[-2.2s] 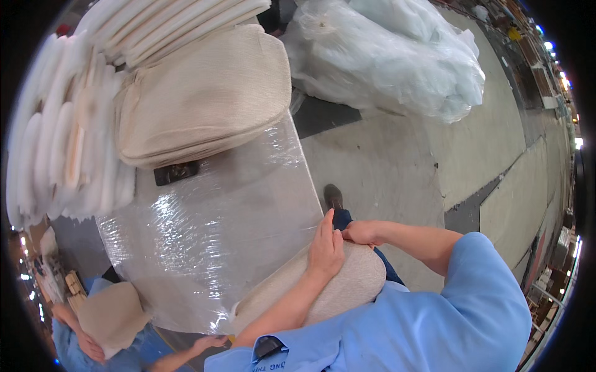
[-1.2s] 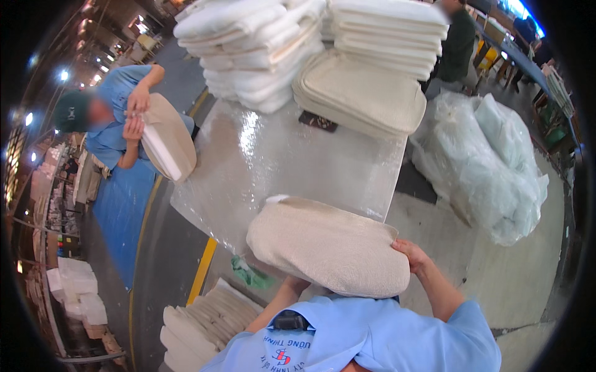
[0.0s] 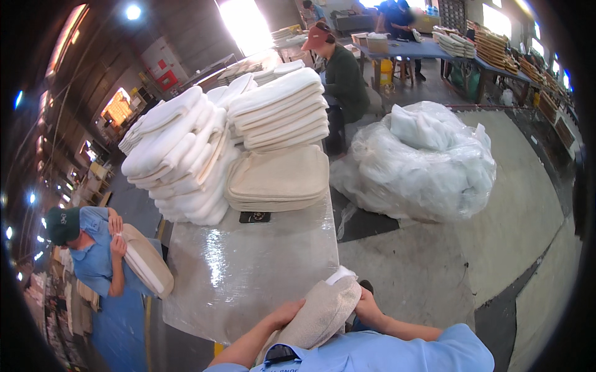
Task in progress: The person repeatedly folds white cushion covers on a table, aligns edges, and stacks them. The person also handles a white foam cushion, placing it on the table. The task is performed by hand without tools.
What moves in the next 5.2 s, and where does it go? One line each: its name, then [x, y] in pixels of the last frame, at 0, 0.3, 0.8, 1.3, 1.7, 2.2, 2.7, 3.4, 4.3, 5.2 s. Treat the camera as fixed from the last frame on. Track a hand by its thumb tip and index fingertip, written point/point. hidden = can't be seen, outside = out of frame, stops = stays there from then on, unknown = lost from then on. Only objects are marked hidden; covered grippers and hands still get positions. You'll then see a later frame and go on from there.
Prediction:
beige fabric-covered foam cushion: [321, 314] [321, 320] [321, 315] [325, 316] [324, 319] [328, 318] [324, 318] [326, 324] [345, 333] [354, 334]
left hand: [304, 297]/[310, 305] [313, 304]/[310, 303] [352, 284]/[353, 284] [359, 295]/[359, 294] [361, 297]/[358, 297] [368, 286]/[364, 290] [361, 298]/[358, 297] [367, 294]/[361, 295] [368, 289]/[364, 292] [369, 286]/[365, 289]
right hand: [341, 296]/[341, 290] [348, 302]/[350, 304] [348, 300]/[345, 302] [353, 302]/[349, 305] [354, 306]/[353, 307] [357, 304]/[354, 304] [355, 305]/[351, 305] [365, 295]/[354, 296] [364, 292]/[355, 296] [359, 293]/[353, 293]

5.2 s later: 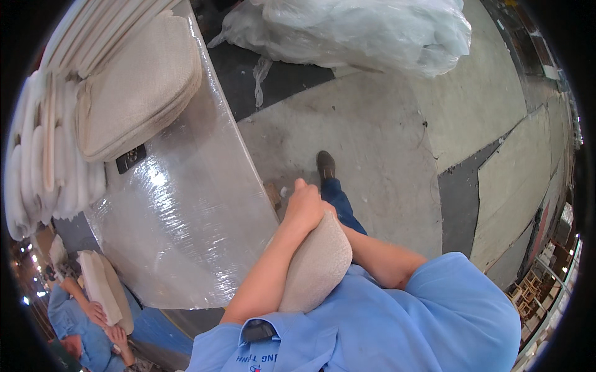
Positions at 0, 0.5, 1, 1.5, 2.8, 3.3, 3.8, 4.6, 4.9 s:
beige fabric-covered foam cushion: [317, 265] [312, 259] [276, 269] [276, 266] [280, 267] [263, 279] [219, 265] [218, 272] [219, 266]
left hand: [318, 197]/[312, 199] [306, 201]/[300, 206] [242, 250]/[243, 256] [243, 256]/[248, 254] [240, 277]/[243, 279] [256, 334]/[260, 316] [233, 311]/[209, 309] [239, 298]/[207, 297] [238, 305]/[215, 309]
right hand: [306, 200]/[298, 201] [301, 196]/[297, 204] [272, 190]/[280, 204] [239, 239]/[251, 228] [238, 239]/[240, 231] [232, 214]/[244, 229] [182, 188]/[197, 188] [232, 261]/[199, 247] [173, 207]/[184, 204]

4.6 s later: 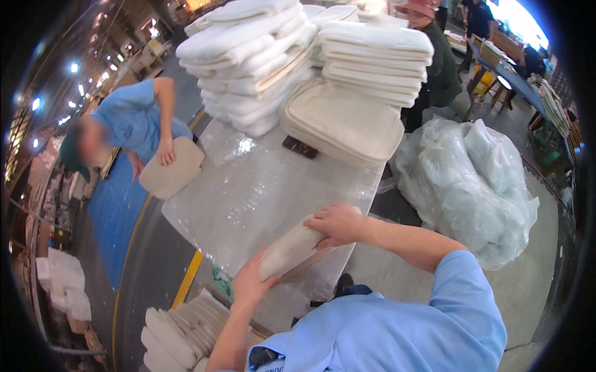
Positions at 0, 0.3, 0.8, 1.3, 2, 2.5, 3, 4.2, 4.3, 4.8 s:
beige fabric-covered foam cushion: [296, 249] [298, 248] [290, 282] [291, 283] [309, 287] [307, 287] [302, 286] [275, 282] [285, 289] [304, 292]
left hand: [277, 278]/[259, 256] [263, 283]/[243, 270] [251, 316]/[234, 301] [263, 314]/[258, 299] [296, 263]/[289, 262] [283, 267]/[279, 268] [256, 269]/[254, 269] [227, 250]/[245, 257] [258, 265]/[267, 274] [288, 270]/[285, 273]
right hand: [318, 250]/[311, 226] [330, 196]/[324, 201] [338, 247]/[328, 249] [324, 253]/[326, 251] [305, 256]/[306, 252] [304, 256]/[310, 252] [306, 251]/[312, 246] [308, 297]/[283, 282] [310, 304]/[285, 294] [294, 257]/[290, 243]

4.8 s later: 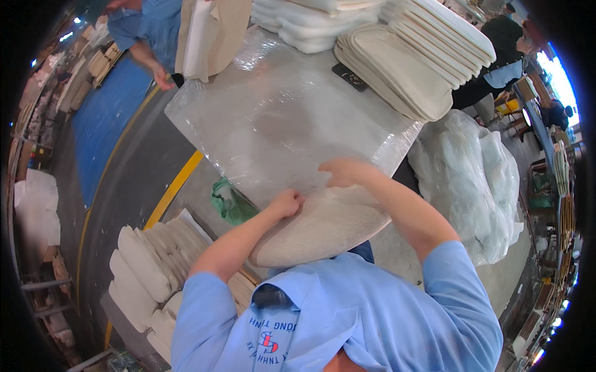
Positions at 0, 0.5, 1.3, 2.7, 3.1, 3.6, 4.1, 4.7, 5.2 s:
beige fabric-covered foam cushion: [321, 226] [321, 230] [323, 224] [315, 196] [317, 167] [343, 169] [306, 214] [302, 209] [313, 198]
left hand: [306, 198]/[299, 202] [296, 189]/[292, 191] [255, 248]/[249, 244] [252, 196]/[249, 182] [253, 174]/[236, 151] [281, 184]/[266, 152] [238, 209]/[242, 216] [238, 218]/[241, 224] [257, 221]/[240, 208]
right hand: [325, 183]/[320, 168] [313, 185]/[316, 186] [369, 207]/[382, 187] [370, 150]/[373, 163] [410, 162]/[397, 164] [421, 164]/[401, 159] [377, 167]/[365, 173] [352, 168]/[350, 170] [366, 183]/[368, 181]

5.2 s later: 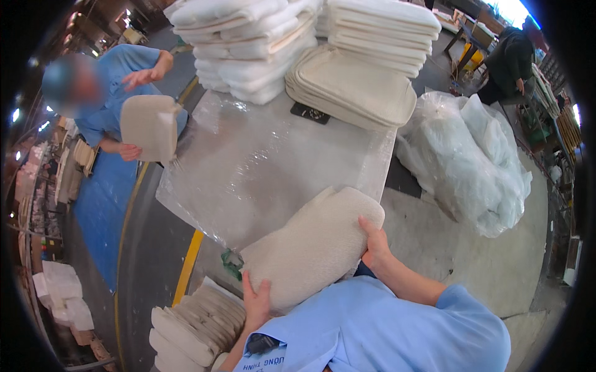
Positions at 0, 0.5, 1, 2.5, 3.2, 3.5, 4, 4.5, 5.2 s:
beige fabric-covered foam cushion: [312, 246] [304, 239] [336, 259] [342, 268] [347, 268] [345, 262] [345, 268] [340, 259] [322, 250]
left hand: [267, 280]/[250, 271] outside [291, 263]/[287, 261] [304, 248]/[304, 257] [301, 265]/[298, 274] [282, 295]/[267, 290] [307, 301]/[296, 307] [282, 291]/[276, 293] [322, 281]/[308, 266]
right hand: [357, 218]/[361, 212] [332, 249]/[303, 213] [313, 312]/[296, 306] [316, 235]/[320, 232] [339, 223]/[341, 221] [364, 186]/[368, 173] [368, 233]/[391, 213] [362, 212]/[373, 210] [350, 258]/[337, 238]

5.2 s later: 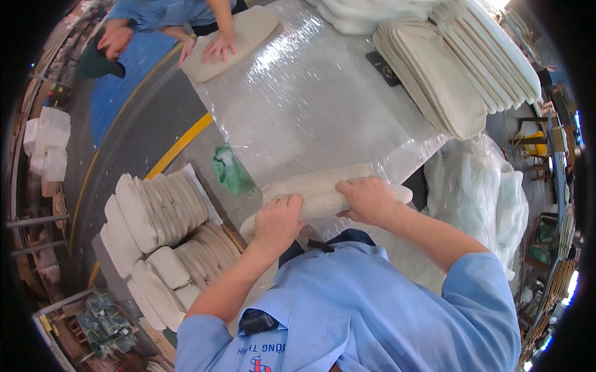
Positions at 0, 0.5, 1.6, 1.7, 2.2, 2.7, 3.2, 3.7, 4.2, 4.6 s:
beige fabric-covered foam cushion: [323, 195] [328, 219] [334, 215] [330, 219] [336, 212] [340, 208] [345, 210] [346, 233] [346, 220] [344, 234]
left hand: [304, 226]/[300, 202] [266, 229]/[255, 226] [340, 189]/[336, 187] [339, 187]/[334, 185] [351, 188]/[344, 192] [358, 187]/[350, 189] [368, 200]/[354, 189] [367, 205]/[353, 200] [380, 211]/[369, 200] [381, 208]/[369, 201]
right hand: [344, 220]/[344, 192] [384, 200]/[391, 200] [364, 225]/[366, 214] [350, 221]/[350, 207] [342, 223]/[354, 210] [350, 221]/[351, 220] [369, 222]/[362, 205] [360, 230]/[354, 224] [378, 222]/[373, 207] [371, 225]/[366, 216]

